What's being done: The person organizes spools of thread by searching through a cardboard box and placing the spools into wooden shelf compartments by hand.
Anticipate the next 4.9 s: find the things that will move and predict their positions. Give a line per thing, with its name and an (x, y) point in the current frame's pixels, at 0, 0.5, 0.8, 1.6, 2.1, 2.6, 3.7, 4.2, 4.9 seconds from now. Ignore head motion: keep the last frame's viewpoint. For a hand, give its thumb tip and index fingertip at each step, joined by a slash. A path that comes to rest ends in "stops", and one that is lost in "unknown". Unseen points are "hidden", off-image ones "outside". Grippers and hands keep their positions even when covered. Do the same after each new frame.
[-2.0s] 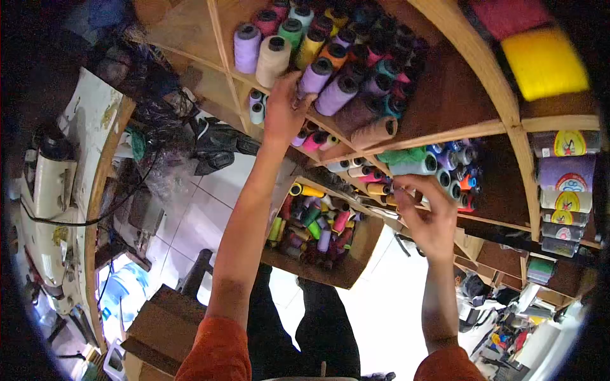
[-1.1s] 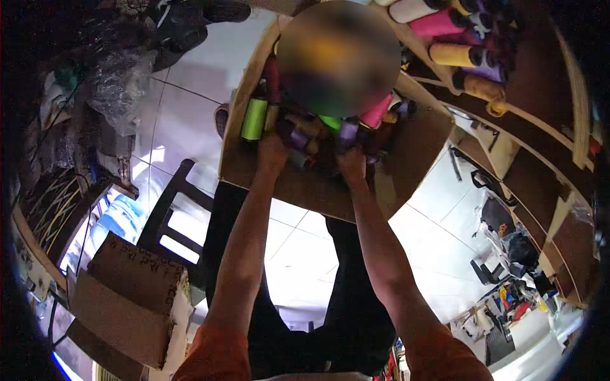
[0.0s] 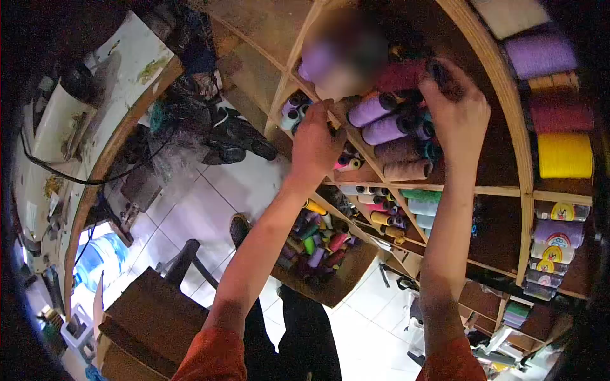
maroon thread spool: (402, 75) (383, 80) (376, 78) (372, 87) (368, 86) (366, 90) (361, 93) stops
left hand: (342, 129)/(329, 100) (344, 106)/(326, 89) (358, 116)/(345, 101) (362, 124)/(342, 96) (362, 127)/(324, 88) (364, 126)/(322, 86) (330, 143)/(311, 114) (306, 238)/(296, 222) (317, 231)/(306, 210)
right hand: (422, 78)/(437, 69) (399, 69)/(419, 64) (390, 69)/(405, 61) (392, 83)/(403, 73) (391, 87)/(384, 69) (387, 88)/(381, 70) (399, 212)/(393, 211) (332, 255)/(342, 247) (338, 231)/(353, 232)

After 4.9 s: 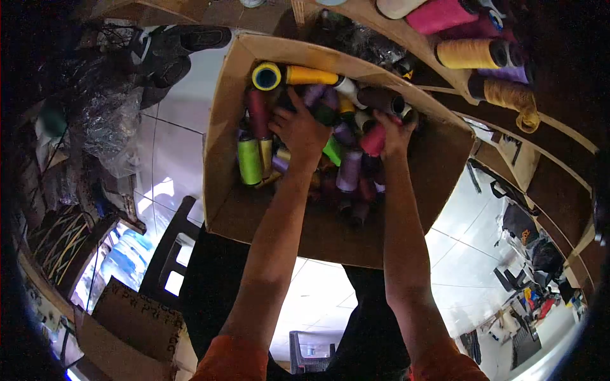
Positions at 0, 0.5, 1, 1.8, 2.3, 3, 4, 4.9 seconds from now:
dark brown thread spool: (379, 99) (383, 95) (397, 129) (403, 168) (401, 221) hidden hidden hidden
cream thread spool: hidden hidden (400, 112) (389, 143) (378, 186) hidden hidden hidden
dark green thread spool: (324, 114) (331, 99) (327, 91) (326, 94) (318, 123) hidden hidden hidden
left hand: (330, 124)/(287, 89) (340, 114)/(306, 78) (338, 105)/(302, 87) (334, 109)/(307, 93) (334, 136)/(311, 116) unknown
right hand: (376, 112)/(410, 108) (365, 93)/(409, 98) (381, 128)/(420, 128) (413, 170)/(393, 161) (403, 229)/(402, 201) unknown

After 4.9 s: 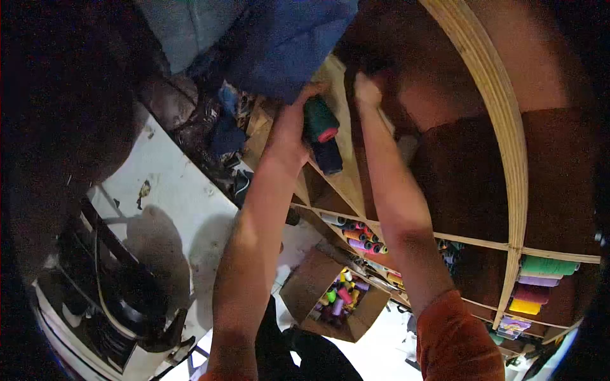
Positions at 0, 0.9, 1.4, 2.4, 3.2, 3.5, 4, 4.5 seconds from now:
dark brown thread spool: (367, 59) (369, 34) hidden hidden hidden hidden hidden hidden
cream thread spool: (404, 148) (400, 132) (398, 123) (387, 54) (376, 56) stops
dark green thread spool: (320, 118) (333, 123) (329, 118) (325, 112) (385, 88) (385, 69) stops
navy blue thread spool: (327, 156) (336, 162) (336, 161) (331, 158) (340, 147) (333, 143) (346, 128) (367, 109)
left hand: (318, 84)/(318, 87) (330, 93)/(328, 98) (330, 90)/(329, 92) (329, 89)/(324, 90) (347, 101)/(343, 102) (336, 96)/(335, 99) (335, 94)/(328, 91) (344, 96)/(331, 85)
right hand: (353, 63)/(375, 61) (384, 126)/(413, 129) (385, 131)/(408, 127) (369, 63)/(382, 57) (387, 81)/(400, 73) (388, 62)/(403, 56) (402, 71)/(405, 73) (391, 113)/(383, 114)

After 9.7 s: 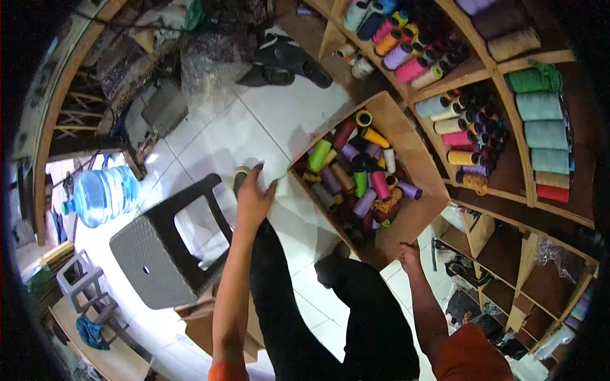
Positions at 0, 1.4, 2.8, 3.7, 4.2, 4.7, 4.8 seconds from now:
cardboard box of thread spools: (367, 179) (290, 66) stops
pink thread spool: (379, 185) (310, 128) hidden hidden hidden hidden hidden
lime green thread spool: (319, 154) (251, 103) outside hidden hidden hidden hidden
left hand: (270, 186)/(259, 171) (258, 99)/(245, 92) unknown
right hand: (400, 246)/(407, 232) (305, 127)/(312, 118) unknown

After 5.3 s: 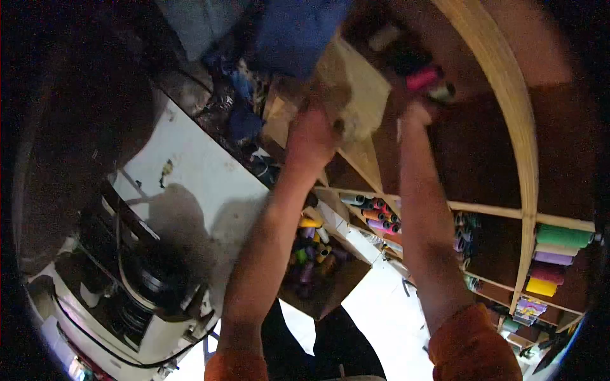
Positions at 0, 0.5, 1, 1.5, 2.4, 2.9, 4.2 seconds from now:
dark red thread spool: (283, 228) (283, 228) (285, 223) (290, 224) (303, 232) (300, 275) (325, 305)
yellow thread spool: hidden hidden hidden hidden hidden (309, 257) (331, 253)
beige thread spool: hidden hidden hidden hidden hidden (317, 258) (328, 282)
pair of golden orange thread spools: hidden (329, 267) (326, 254) (328, 249) (319, 250) (322, 269) (362, 281)

